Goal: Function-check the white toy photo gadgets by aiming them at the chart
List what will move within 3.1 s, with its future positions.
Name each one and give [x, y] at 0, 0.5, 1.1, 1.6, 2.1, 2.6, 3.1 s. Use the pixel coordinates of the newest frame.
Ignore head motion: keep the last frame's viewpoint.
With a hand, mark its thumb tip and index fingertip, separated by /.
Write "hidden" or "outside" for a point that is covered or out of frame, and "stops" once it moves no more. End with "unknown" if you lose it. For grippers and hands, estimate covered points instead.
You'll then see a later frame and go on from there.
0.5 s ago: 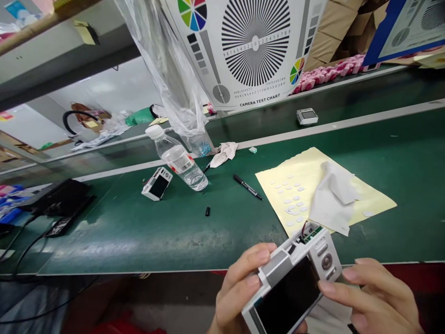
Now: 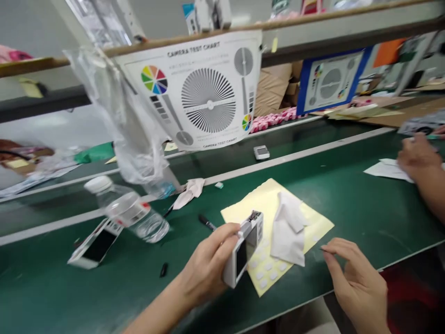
white toy camera: [243, 249] [337, 165] [371, 156] [362, 162] stops
left hand: [246, 261]/[247, 237] [342, 175]/[345, 164] [368, 184]/[373, 163] [357, 176]/[346, 160] [326, 193]/[324, 184] [311, 224]/[307, 204] [305, 185]/[297, 173]

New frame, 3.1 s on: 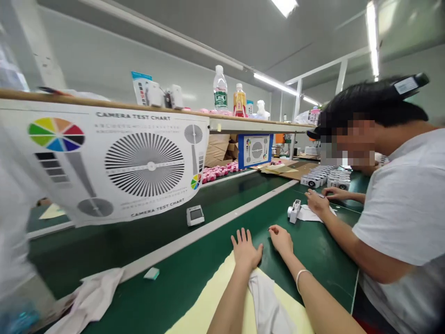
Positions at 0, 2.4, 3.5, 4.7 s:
white toy camera: [294, 212] [299, 203] [324, 218] [324, 218]
left hand: [262, 243]/[253, 230] [302, 215]/[296, 209] [271, 276]/[258, 252] [271, 240]/[264, 232]

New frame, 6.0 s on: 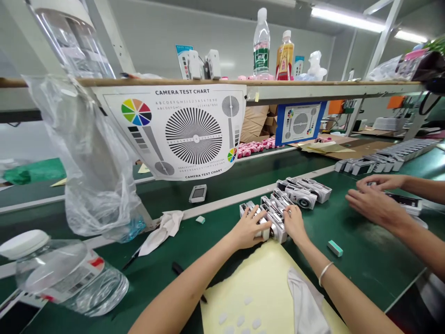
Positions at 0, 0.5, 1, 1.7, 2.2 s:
white toy camera: [248, 217] [234, 222] [234, 222] [234, 222] [224, 222]
bunch of white toy cameras: [274, 214] [259, 215] stops
yellow sticker sheet: [266, 299] [259, 301] outside [275, 310] [268, 291]
white wiping cloth: [306, 304] [306, 304] outside [293, 316] [282, 279]
left hand: [261, 239]/[272, 226] [253, 297]/[255, 259] outside/[263, 300] [261, 271]/[258, 241] [225, 214]/[222, 208]
right hand: [281, 206]/[284, 201] [272, 225]/[271, 224] [282, 276]/[272, 272] [289, 302]/[280, 316] [273, 255]/[267, 264]

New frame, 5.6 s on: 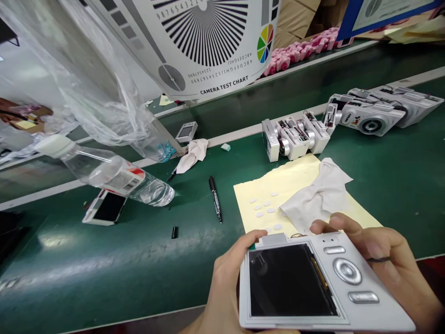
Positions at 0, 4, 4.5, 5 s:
white toy camera: [316, 283] [231, 157] [241, 250] [239, 248]
left hand: outside/[272, 236] [220, 141]/[221, 141] [211, 314]/[212, 231] [215, 287]/[210, 238]
right hand: [362, 252]/[362, 264] [246, 125]/[242, 127] [298, 192]/[302, 196] [268, 250]/[283, 252]

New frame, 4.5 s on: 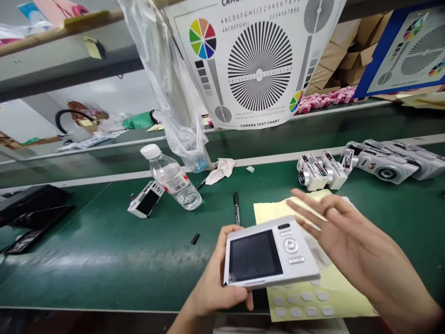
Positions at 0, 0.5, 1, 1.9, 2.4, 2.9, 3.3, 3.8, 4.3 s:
white toy camera: [270, 254] [261, 256] [256, 261] [272, 257] [276, 259] [288, 275] [283, 285] [280, 277] [281, 278]
left hand: [251, 294]/[245, 236] [240, 287]/[232, 246] [254, 282]/[230, 247] [260, 275]/[256, 252] [266, 274]/[261, 253] unknown
right hand: [324, 211]/[325, 216] [293, 258]/[304, 264] [293, 258]/[305, 265] [299, 260]/[287, 233] [303, 257]/[289, 237] [343, 286]/[300, 231] [336, 310]/[291, 258] [335, 291]/[287, 253] [336, 279]/[287, 252]

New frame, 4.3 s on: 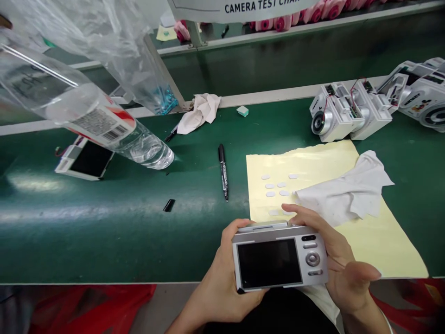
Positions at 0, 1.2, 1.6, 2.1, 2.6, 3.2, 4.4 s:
white toy camera: [280, 259] [283, 270] [281, 263] [281, 260] [281, 258] [280, 256] [281, 260]
left hand: [268, 278]/[250, 220] [254, 288]/[235, 250] [262, 290]/[243, 229] [266, 284]/[246, 226] stops
right hand: [376, 278]/[290, 225] [310, 275]/[297, 226] [300, 270]/[290, 214] [312, 262]/[299, 220] [313, 259]/[301, 218] [309, 254]/[296, 212] [313, 257]/[299, 217]

